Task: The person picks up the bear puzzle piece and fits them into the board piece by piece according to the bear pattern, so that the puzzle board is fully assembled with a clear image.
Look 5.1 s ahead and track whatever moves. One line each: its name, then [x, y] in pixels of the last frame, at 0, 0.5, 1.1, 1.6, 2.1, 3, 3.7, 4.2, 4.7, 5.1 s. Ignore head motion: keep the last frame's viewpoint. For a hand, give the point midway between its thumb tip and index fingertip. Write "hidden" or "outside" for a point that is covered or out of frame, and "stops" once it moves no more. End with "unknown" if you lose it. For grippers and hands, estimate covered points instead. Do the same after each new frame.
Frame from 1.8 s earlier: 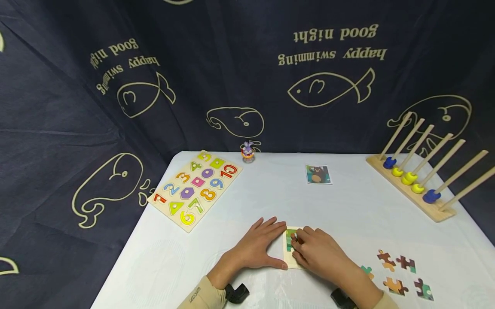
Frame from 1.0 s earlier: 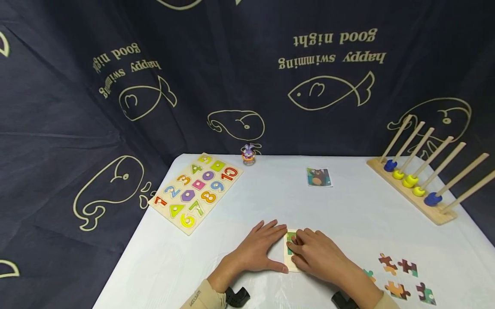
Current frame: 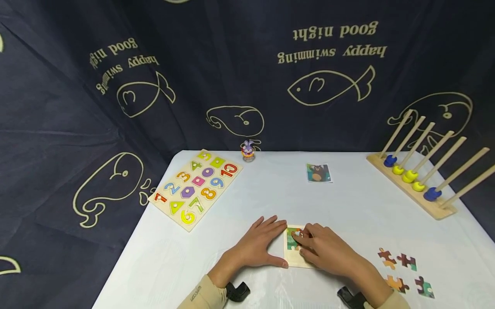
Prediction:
brown bear-chest jigsaw piece: [387, 257] [387, 257] [387, 257] [387, 257] [386, 256] [351, 243] [318, 242] [306, 243] stops
right hand: [297, 245] [310, 234] [363, 237] [389, 257] [387, 261] [350, 246] [318, 244] [307, 245] stops

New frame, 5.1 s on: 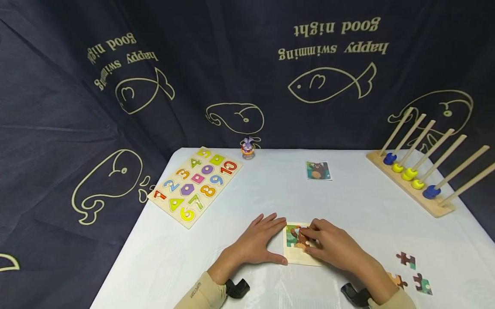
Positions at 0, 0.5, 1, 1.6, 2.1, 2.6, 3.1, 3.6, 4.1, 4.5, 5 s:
dark brown and teal jigsaw edge piece: [407, 259] [407, 259] [407, 259] [407, 259] [407, 259] [407, 259] [405, 257] [384, 248] [359, 244] [345, 244] [331, 243]
right hand: [304, 243] [305, 246] [304, 244] [340, 228] [374, 238] [398, 254] [407, 264] [386, 253] [358, 248] [345, 249] [330, 246]

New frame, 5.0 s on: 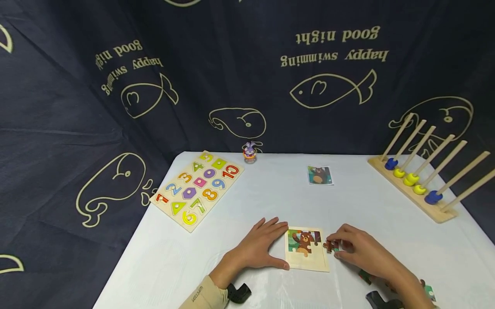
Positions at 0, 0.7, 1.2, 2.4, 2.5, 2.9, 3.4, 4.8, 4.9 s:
dark brown and teal jigsaw edge piece: [333, 246] [319, 246] stops
right hand: [331, 250] [317, 251] [315, 250] [314, 241] [314, 241] [315, 239] [320, 235] [365, 274] [365, 274]

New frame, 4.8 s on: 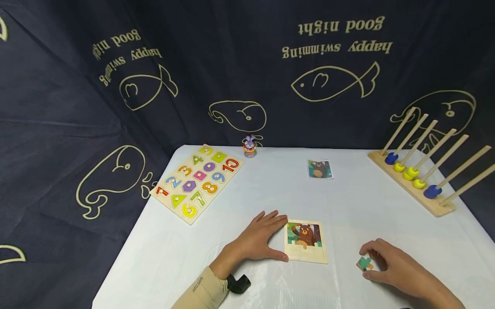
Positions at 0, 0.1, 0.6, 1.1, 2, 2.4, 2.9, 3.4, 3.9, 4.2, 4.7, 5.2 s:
teal jigsaw corner piece with orange tab: [365, 264] [365, 261] [359, 253] [337, 242] [301, 247] [295, 249] stops
right hand: [364, 267] [363, 267] [356, 257] [336, 243] [301, 249] [296, 251] [295, 249] [294, 251] [297, 244] [315, 239] [347, 252] [380, 267]

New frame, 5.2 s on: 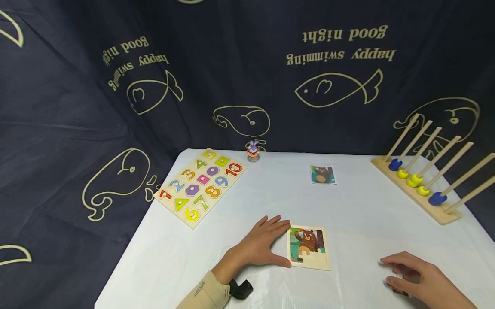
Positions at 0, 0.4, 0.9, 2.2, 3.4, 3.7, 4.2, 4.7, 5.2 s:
orange bear-belly jigsaw piece: [400, 289] [399, 286] [396, 277] [332, 258] [308, 252] stops
right hand: [384, 273] [398, 285] [396, 283] [332, 262] [309, 257] stops

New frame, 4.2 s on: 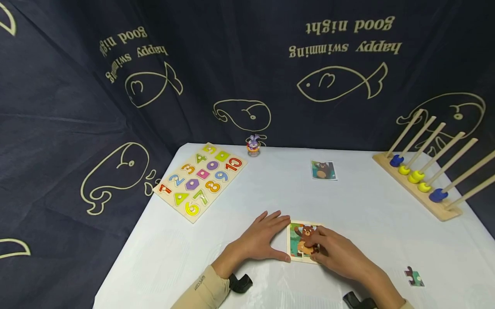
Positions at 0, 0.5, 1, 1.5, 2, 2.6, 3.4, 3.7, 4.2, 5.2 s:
teal and dark brown jigsaw corner piece: [414, 276] [414, 276] [414, 276] [414, 276] [414, 276] [414, 276] [403, 267] [388, 258] [365, 252] [331, 250]
right hand: [310, 257] [307, 256] [309, 257] [330, 248] [364, 255] [402, 266] [400, 270] [386, 262] [361, 255] [329, 251]

